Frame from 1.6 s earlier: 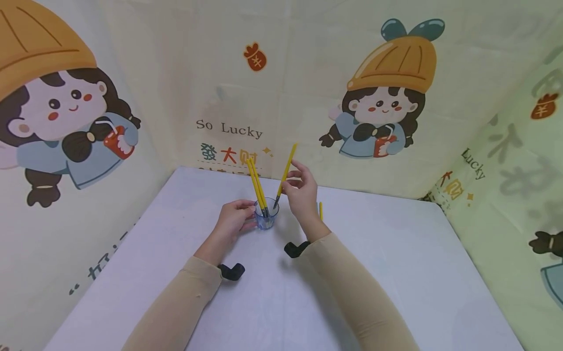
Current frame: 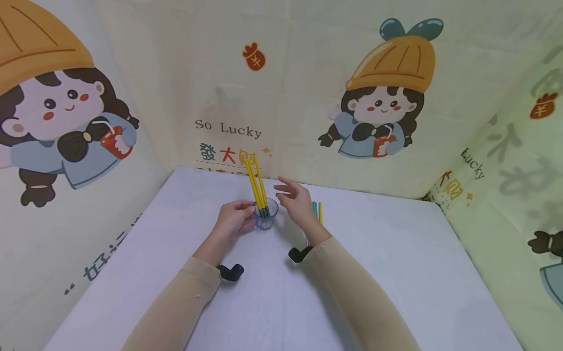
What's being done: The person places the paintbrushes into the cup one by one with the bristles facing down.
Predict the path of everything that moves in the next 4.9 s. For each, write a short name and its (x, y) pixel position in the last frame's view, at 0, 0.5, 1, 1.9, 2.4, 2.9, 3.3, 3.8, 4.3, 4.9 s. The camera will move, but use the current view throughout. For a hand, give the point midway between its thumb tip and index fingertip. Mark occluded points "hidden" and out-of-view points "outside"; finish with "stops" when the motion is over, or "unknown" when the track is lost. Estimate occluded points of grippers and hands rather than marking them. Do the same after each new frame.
yellow paintbrush: (321, 219) (321, 219) (321, 219) (321, 219) (321, 219) (321, 219) (321, 219) (321, 219) (321, 219) (324, 233)
right hand: (276, 186) (286, 186) (293, 189) (307, 193) (316, 197) (323, 203) (330, 208) (327, 215) (323, 218) (322, 219)

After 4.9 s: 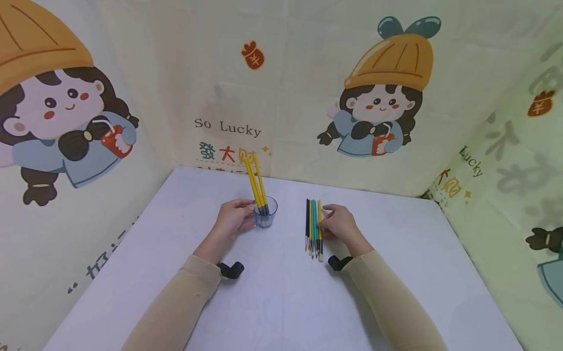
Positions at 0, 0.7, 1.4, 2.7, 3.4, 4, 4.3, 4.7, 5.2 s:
yellow paintbrush: (320, 229) (323, 230) (325, 228) (324, 216) (321, 203) (316, 196) (314, 189) (310, 181) (302, 174)
right hand: (321, 218) (321, 221) (325, 219) (326, 204) (324, 193) (320, 183) (317, 178) (314, 171) (305, 163)

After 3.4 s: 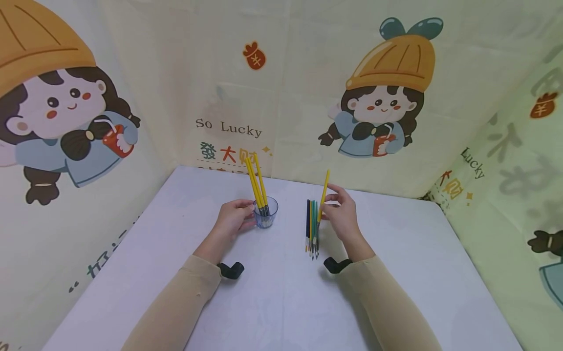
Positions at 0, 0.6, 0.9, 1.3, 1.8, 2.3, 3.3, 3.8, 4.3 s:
yellow paintbrush: (322, 204) (316, 196) (315, 190) (311, 182) (303, 174) (294, 173) (278, 184) (266, 183) (266, 183)
right hand: (325, 194) (320, 184) (318, 179) (315, 172) (306, 164) (296, 163) (277, 177) (281, 183) (286, 184)

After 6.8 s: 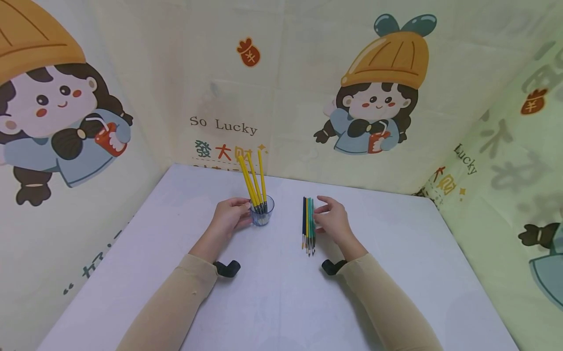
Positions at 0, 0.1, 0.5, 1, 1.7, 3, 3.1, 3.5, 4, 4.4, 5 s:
thin teal paintbrush: (313, 225) (313, 225) (313, 225) (315, 224) (318, 227) (318, 228) (317, 226) (314, 215) (305, 205) (303, 190) (294, 180)
right hand: (315, 206) (316, 207) (316, 213) (314, 216) (317, 220) (317, 217) (316, 215) (314, 204) (307, 193) (306, 181) (300, 170)

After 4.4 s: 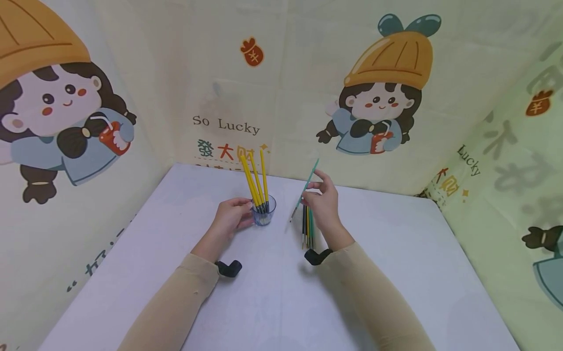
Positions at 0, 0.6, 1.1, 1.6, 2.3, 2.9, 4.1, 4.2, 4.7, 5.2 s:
thin teal paintbrush: (304, 190) (296, 180) (286, 181) (279, 187) stops
right hand: (308, 181) (302, 169) (289, 172) (281, 178) (281, 183) (288, 185) (310, 195) (312, 196) (319, 200) (319, 205)

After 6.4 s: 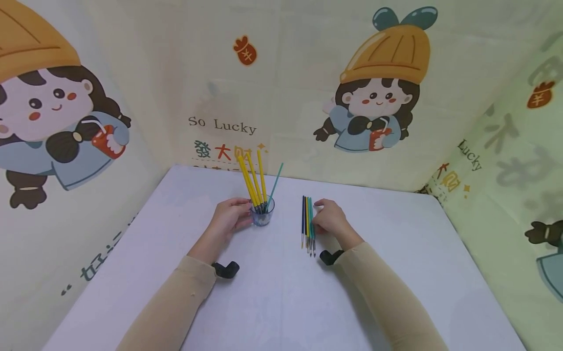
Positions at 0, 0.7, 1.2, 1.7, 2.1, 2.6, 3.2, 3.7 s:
teal paintbrush: (312, 224) (314, 226) (314, 224) (314, 222) (313, 215) (308, 210) (299, 199) (294, 188)
right hand: (315, 214) (315, 217) (315, 215) (315, 212) (314, 205) (312, 197) (306, 185) (302, 177)

